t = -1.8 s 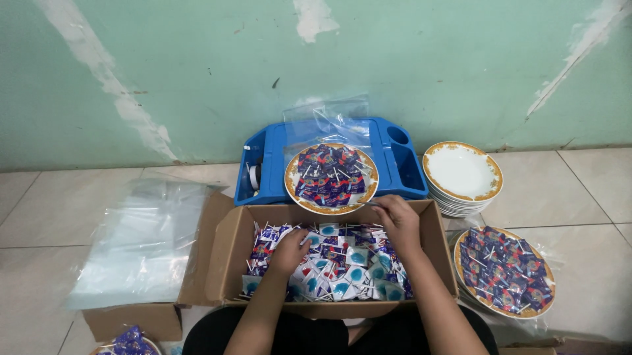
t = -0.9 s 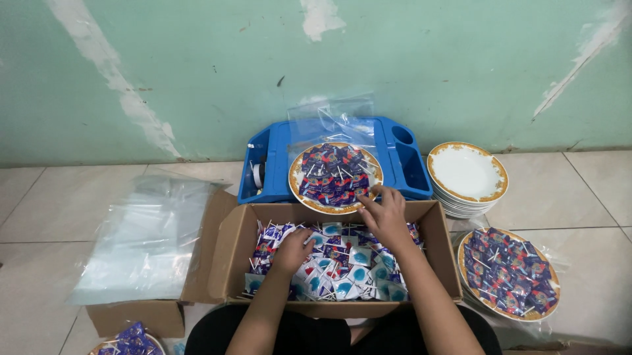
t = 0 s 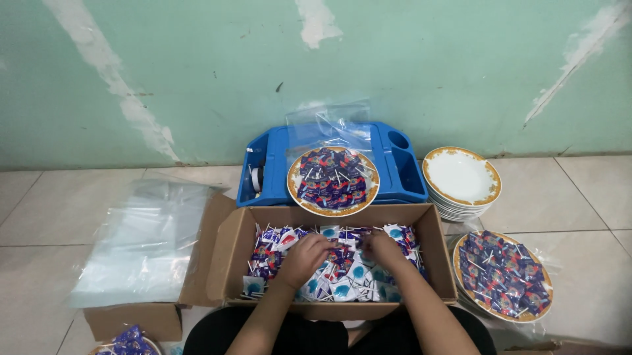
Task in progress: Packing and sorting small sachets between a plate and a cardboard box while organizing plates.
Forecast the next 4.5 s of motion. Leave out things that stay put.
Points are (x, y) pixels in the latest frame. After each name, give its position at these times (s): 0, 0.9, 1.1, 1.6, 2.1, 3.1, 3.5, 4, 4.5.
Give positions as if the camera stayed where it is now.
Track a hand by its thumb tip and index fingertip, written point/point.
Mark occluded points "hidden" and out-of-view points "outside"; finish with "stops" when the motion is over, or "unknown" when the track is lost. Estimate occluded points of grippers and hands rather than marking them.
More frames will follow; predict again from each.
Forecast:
purple lollipop sachet: (335, 252) (317, 188) (318, 187) hidden hidden hidden hidden hidden hidden
purple and white sachet with blue lollipop: hidden hidden hidden (369, 242) (372, 209) (355, 188) hidden hidden hidden
purple and white sachet with blue lollipop: hidden hidden hidden hidden hidden (349, 266) (341, 262) (350, 264) (322, 210)
left hand: (327, 251)/(334, 244) (314, 195)/(317, 190) (316, 199)/(319, 190) (323, 253)/(327, 247) (353, 275)/(356, 274) (347, 260)/(349, 257) (340, 246)/(340, 240) (344, 284)/(345, 270) (312, 212)/(309, 199)
right hand: (364, 255)/(365, 249) (366, 254)/(365, 250) (364, 257)/(361, 252) (373, 243)/(370, 232) (383, 213)/(384, 205) (353, 205)/(348, 198) (364, 245)/(363, 231) (354, 269)/(354, 258) (370, 254)/(368, 243)

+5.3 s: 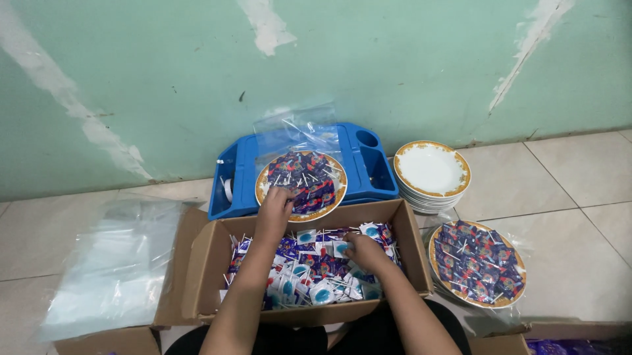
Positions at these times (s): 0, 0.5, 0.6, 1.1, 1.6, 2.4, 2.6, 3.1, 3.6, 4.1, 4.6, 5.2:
purple and white sachet with blue lollipop: (342, 248) (342, 248) (342, 248) (341, 248) (338, 244) (327, 192) (322, 185) (317, 183) (294, 185) hidden hidden hidden
left hand: (290, 203)/(294, 198) (293, 207)/(296, 203) (288, 203)/(291, 198) (288, 196)/(290, 193) (272, 202)/(276, 191) (271, 249)/(276, 241) (272, 249)/(276, 241) (272, 250)/(277, 243) (276, 251)/(280, 244) (283, 261)/(287, 253) (287, 265)/(295, 263) (284, 253)/(285, 249)
right hand: (347, 252)/(344, 242) (346, 252)/(344, 242) (346, 252)/(343, 241) (346, 252)/(343, 241) (347, 247)/(345, 239) (333, 195)/(328, 192) (330, 190)/(327, 190) (320, 184)/(320, 181) (295, 185)/(295, 182) (326, 235)/(326, 239) (321, 270)/(317, 261) (340, 237)/(337, 233)

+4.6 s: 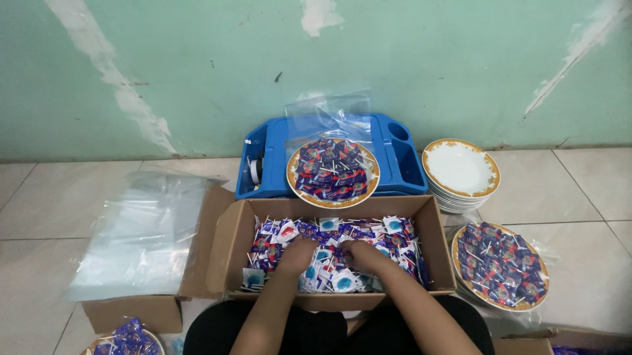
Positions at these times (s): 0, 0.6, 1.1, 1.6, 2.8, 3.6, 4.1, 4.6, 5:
purple lollipop sachet: hidden (366, 229) (367, 228) (360, 203) (343, 210) (341, 215) (323, 226) (328, 196) hidden
left hand: (310, 251)/(317, 250) (310, 239)/(311, 235) (307, 229)/(310, 226) (310, 231)/(313, 230) (300, 224)/(305, 223) (295, 219)/(302, 219) (288, 214)/(300, 213) (283, 215)/(293, 218) (308, 231)/(310, 235)
right hand: (345, 259)/(340, 250) (367, 229)/(363, 224) (378, 220)/(373, 217) (355, 209)/(359, 199) (349, 215)/(347, 210) (347, 217)/(343, 205) (333, 233)/(328, 225) (327, 202)/(326, 201) (376, 195)/(373, 194)

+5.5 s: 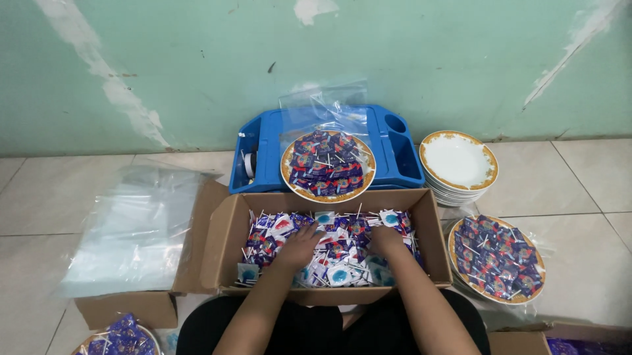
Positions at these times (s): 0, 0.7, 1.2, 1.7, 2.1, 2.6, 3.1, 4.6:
purple lollipop sachet: hidden (369, 186) (358, 176) (357, 178) (357, 178) hidden hidden hidden
purple and white sachet with blue lollipop: hidden hidden hidden (316, 242) (314, 224) (369, 189) (355, 165) hidden
left hand: (308, 248)/(323, 235) (314, 253)/(322, 245) (314, 250)/(322, 244) (316, 237)/(319, 234) (307, 221)/(307, 215) (305, 219)/(306, 214) (309, 224)/(311, 220) (312, 255)/(313, 259)
right hand: (369, 252)/(372, 237) (378, 191)/(376, 188) (364, 169)/(364, 169) (383, 182)/(379, 177) (328, 235)/(325, 232) (365, 194)/(365, 194) (357, 168)/(360, 169) (379, 226)/(378, 226)

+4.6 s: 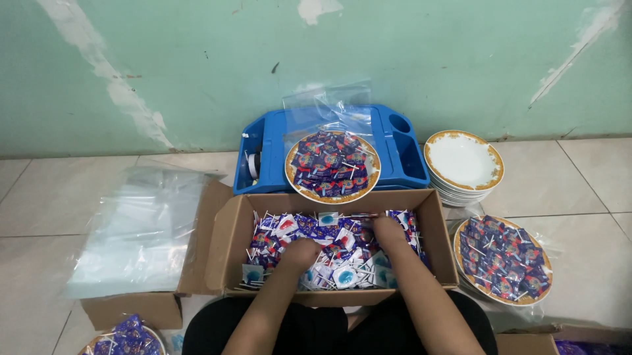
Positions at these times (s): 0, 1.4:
left hand: (315, 255)/(316, 259) (314, 249)/(319, 243)
right hand: (381, 225)/(381, 226) (384, 187)/(383, 183)

